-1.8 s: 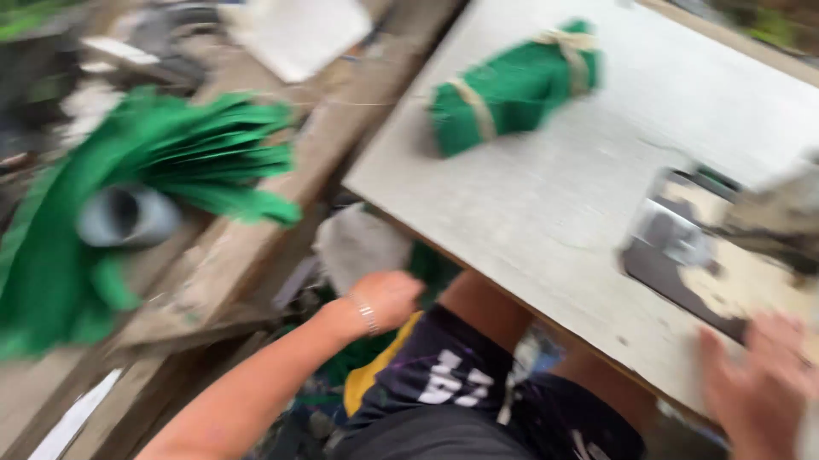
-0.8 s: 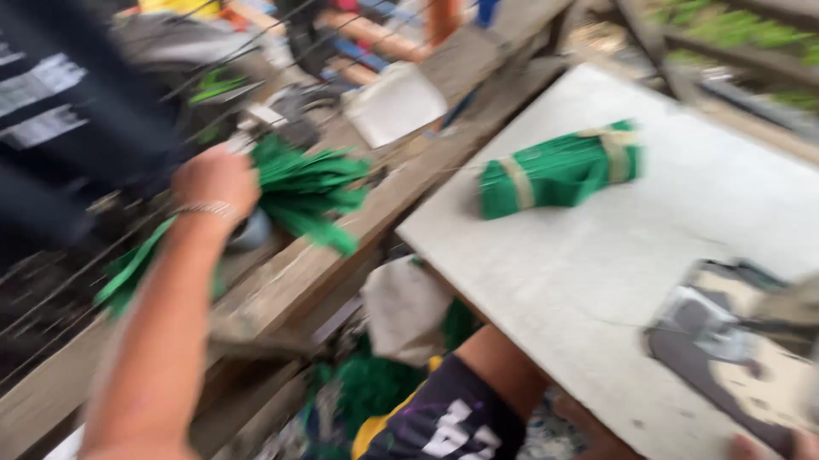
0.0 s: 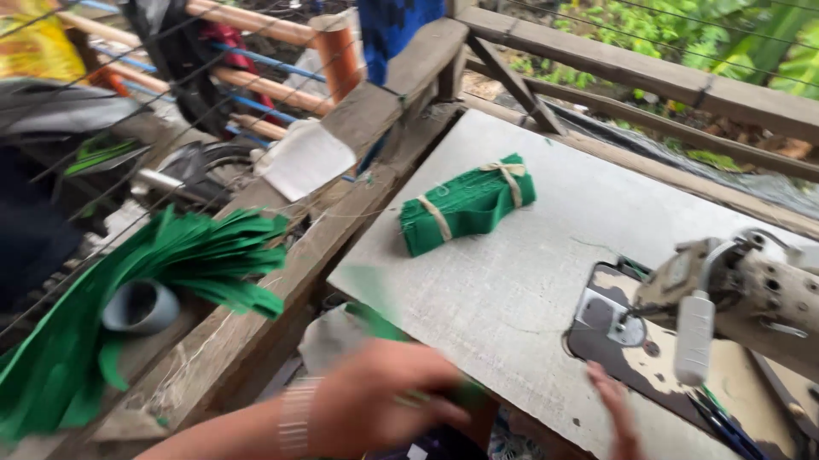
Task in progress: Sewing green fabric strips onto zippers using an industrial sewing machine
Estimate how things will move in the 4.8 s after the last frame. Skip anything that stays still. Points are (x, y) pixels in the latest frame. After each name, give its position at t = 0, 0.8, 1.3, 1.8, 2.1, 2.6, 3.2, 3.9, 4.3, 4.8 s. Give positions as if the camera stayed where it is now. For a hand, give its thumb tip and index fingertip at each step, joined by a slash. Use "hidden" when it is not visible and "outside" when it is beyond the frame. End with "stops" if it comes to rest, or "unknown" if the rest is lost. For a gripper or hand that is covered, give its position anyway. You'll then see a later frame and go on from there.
green zipper: (397, 337) (517, 431) outside outside outside outside outside (641, 432) (622, 439) outside
green fabric strip: hidden (493, 205) (518, 224) (565, 425) (519, 403) (589, 396) (597, 376) (629, 369) stops
left hand: (448, 398)/(452, 384) (488, 210)/(484, 212) (508, 210)/(511, 207) (524, 424)/(569, 414) (481, 417)/(516, 395) (554, 430)/(584, 378) (572, 410)/(598, 360) (618, 421)/(625, 379) (604, 384)/(611, 366) (605, 358)/(614, 346)

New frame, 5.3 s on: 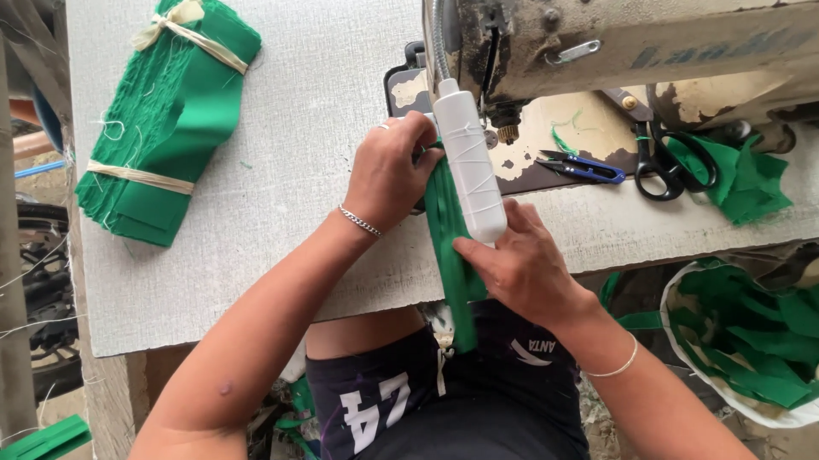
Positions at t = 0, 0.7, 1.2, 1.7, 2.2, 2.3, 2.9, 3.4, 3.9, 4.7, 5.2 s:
green zipper: (452, 249) (462, 258) (460, 243) (458, 240) (456, 240) (457, 240) (456, 239) (454, 244) (463, 245) (481, 250) (477, 267)
green fabric strip: (445, 225) (445, 226) (439, 224) (438, 224) (436, 223) (435, 222) (440, 221) (450, 222) (462, 223) (479, 232) (479, 232)
white gooseneck sewing lamp: (470, 166) (470, 166) (470, 166) (470, 166) (470, 166) (470, 166) (470, 166) (459, 161) (440, 157) (472, 159) (450, 152)
left hand: (440, 153)/(428, 142) (446, 172)/(442, 164) (448, 169)/(441, 161) (447, 161)/(437, 151) (439, 153)/(431, 156) (439, 154)/(429, 158) (435, 148)/(430, 151) (493, 149)/(424, 114) (423, 205)/(427, 216) (451, 209)/(428, 200) (443, 239)/(443, 243)
right hand: (472, 242)/(459, 244) (469, 263)/(463, 261) (450, 228)/(446, 171) (455, 220)/(452, 166) (453, 215)/(450, 162) (453, 213)/(450, 160) (455, 213)/(458, 170) (452, 212)/(455, 159) (460, 201)/(464, 162) (498, 357)/(496, 356) (483, 229)/(470, 208)

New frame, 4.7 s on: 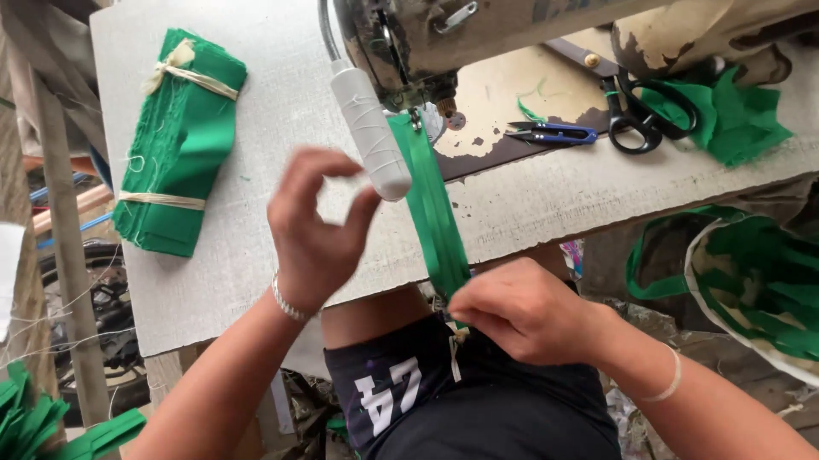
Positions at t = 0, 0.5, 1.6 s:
green zipper: (440, 224) (442, 241) (442, 241)
left hand: (384, 184)/(360, 179) (396, 217)/(400, 220) (387, 250)/(391, 252)
right hand: (458, 319)/(458, 318) (430, 202)/(420, 185) (395, 178)/(393, 190)

